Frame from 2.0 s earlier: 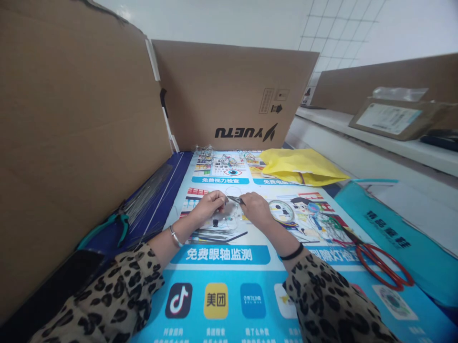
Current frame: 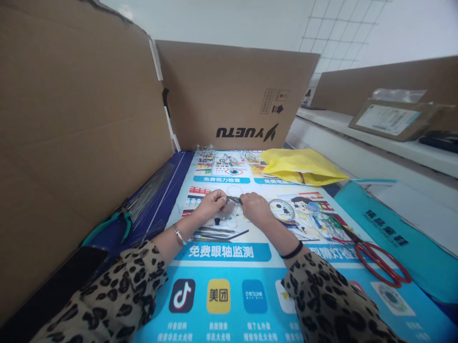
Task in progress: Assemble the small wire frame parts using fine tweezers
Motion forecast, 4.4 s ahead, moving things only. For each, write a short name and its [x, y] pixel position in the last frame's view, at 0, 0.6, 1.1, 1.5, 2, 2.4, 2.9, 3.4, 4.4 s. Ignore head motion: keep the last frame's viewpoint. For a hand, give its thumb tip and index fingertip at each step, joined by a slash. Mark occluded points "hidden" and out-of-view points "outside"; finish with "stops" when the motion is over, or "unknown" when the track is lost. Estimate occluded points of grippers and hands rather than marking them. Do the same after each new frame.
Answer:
small dark-tipped pliers (tweezers): [237, 199] [237, 200] [238, 201] [240, 197] [241, 196] [243, 196] [240, 197] [243, 195] [248, 191]
left hand: [227, 200]/[225, 203] [223, 195]/[223, 199] [225, 195]/[223, 199] [228, 196]/[224, 201] [233, 201]/[230, 200] [231, 197]/[230, 200] [232, 202]/[232, 196] [228, 195]/[226, 196] [224, 190]/[222, 192]
right hand: [244, 202]/[242, 202] [242, 203]/[242, 203] [234, 204]/[232, 198] [237, 200]/[236, 200] [236, 202]/[234, 199] [237, 199]/[235, 198] [236, 200]/[234, 200] [237, 200]/[235, 193] [240, 199]/[240, 199]

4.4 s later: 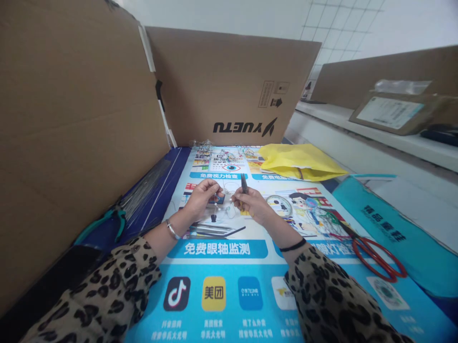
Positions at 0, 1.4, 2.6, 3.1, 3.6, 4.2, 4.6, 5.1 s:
small dark-tipped pliers (tweezers): [245, 188] [239, 194] [237, 194] [236, 194] [233, 197] stops
left hand: [220, 186]/[218, 189] [223, 193]/[221, 197] [224, 197]/[224, 200] [221, 189]/[220, 192] stops
right hand: [236, 196]/[237, 195] [234, 197]/[235, 199] [234, 198]/[233, 200] [233, 198]/[232, 198] [234, 201]/[233, 200] [235, 204]/[235, 204] stops

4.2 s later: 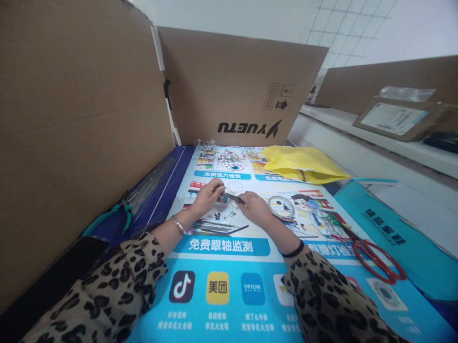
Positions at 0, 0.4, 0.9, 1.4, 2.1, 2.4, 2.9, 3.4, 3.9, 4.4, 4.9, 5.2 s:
left hand: [224, 188]/[223, 191] [225, 189]/[225, 192] [226, 188]/[224, 192] [231, 195]/[231, 194] [230, 191]/[230, 200] [229, 191]/[229, 199] [229, 190]/[228, 197] [225, 187]/[228, 192] stops

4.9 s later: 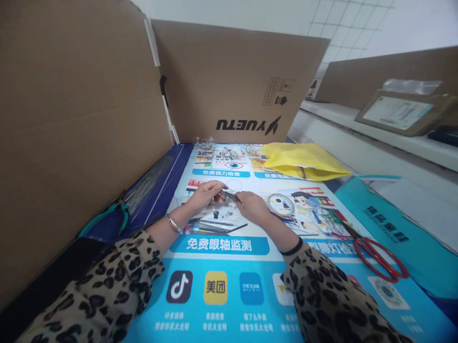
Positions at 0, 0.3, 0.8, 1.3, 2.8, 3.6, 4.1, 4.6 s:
left hand: [223, 185]/[227, 189] [223, 185]/[226, 191] [226, 187]/[227, 195] [226, 190]/[226, 193] [226, 193]/[224, 194] [228, 197]/[225, 198] [226, 194]/[224, 194] [227, 195]/[223, 195]

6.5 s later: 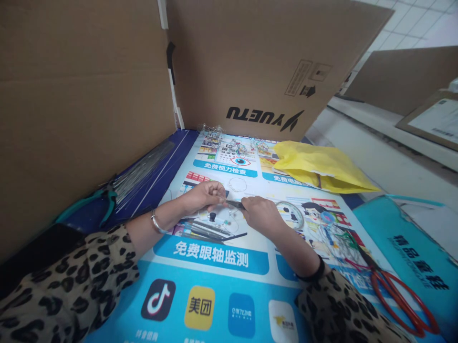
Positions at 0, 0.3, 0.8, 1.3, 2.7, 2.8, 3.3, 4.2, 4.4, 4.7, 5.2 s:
left hand: [226, 202]/[223, 198] [227, 202]/[224, 197] [228, 200]/[223, 197] [226, 195]/[223, 195] [209, 197]/[219, 195] [211, 199]/[223, 190] [215, 204]/[225, 189] [223, 204]/[224, 186] [221, 211]/[223, 185] [219, 211]/[222, 183] unknown
right hand: [242, 208]/[244, 207] [240, 208]/[244, 209] [240, 208]/[245, 208] [243, 204]/[247, 202] [242, 203]/[246, 203] [242, 203]/[246, 203] [242, 203]/[245, 202] [240, 203]/[246, 202] [239, 203]/[246, 201] [241, 205]/[247, 201] [234, 201]/[236, 194]

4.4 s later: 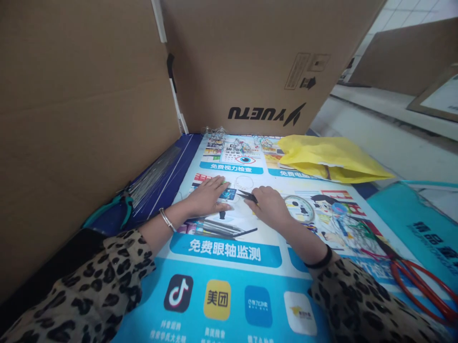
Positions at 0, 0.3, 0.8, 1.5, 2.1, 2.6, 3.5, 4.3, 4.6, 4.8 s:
small dark-tipped pliers (tweezers): [248, 195] [250, 197] [251, 197] [265, 196] stops
right hand: [247, 200]/[253, 198] [250, 202]/[255, 198] [241, 198]/[243, 192] [229, 198]/[230, 191] [229, 198]/[231, 192] [230, 197]/[231, 191] [229, 198]/[226, 191] stops

